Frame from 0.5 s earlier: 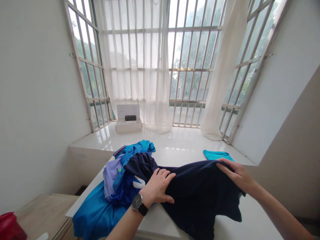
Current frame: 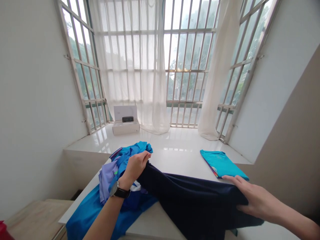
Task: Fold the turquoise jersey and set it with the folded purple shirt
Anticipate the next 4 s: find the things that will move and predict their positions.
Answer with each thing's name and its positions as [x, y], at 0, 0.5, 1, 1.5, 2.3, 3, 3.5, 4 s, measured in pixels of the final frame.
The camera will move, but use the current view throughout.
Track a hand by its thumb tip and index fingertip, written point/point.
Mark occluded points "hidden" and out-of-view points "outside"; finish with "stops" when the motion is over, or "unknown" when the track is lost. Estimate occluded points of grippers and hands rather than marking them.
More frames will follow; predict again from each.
navy T-shirt with patterned shoulders: [198, 203] [200, 202] [198, 198] [177, 193] [169, 195] [167, 207] [164, 202] [170, 200]
left hand: [150, 155]/[151, 160] [142, 186]/[138, 183] [129, 155]/[131, 153] [132, 143]/[130, 144] [123, 145]/[122, 145] [185, 178]/[186, 174] [172, 169]/[175, 168] [164, 160]/[166, 158]
right hand: [241, 204]/[223, 180] [249, 185]/[243, 178] [262, 179]/[258, 174] [224, 149]/[221, 152] [211, 150]/[210, 154] [180, 175]/[176, 172] [196, 218]/[186, 209] [203, 186]/[204, 188]

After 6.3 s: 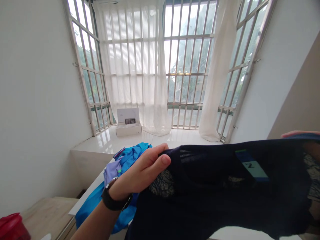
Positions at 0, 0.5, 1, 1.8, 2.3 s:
navy T-shirt with patterned shoulders: [220, 197] [214, 205] [192, 199] [181, 198] [179, 188]
left hand: [174, 158]/[167, 166] [152, 179]/[148, 180] [144, 143]/[144, 147] [178, 177]/[171, 166] [177, 167]/[171, 158]

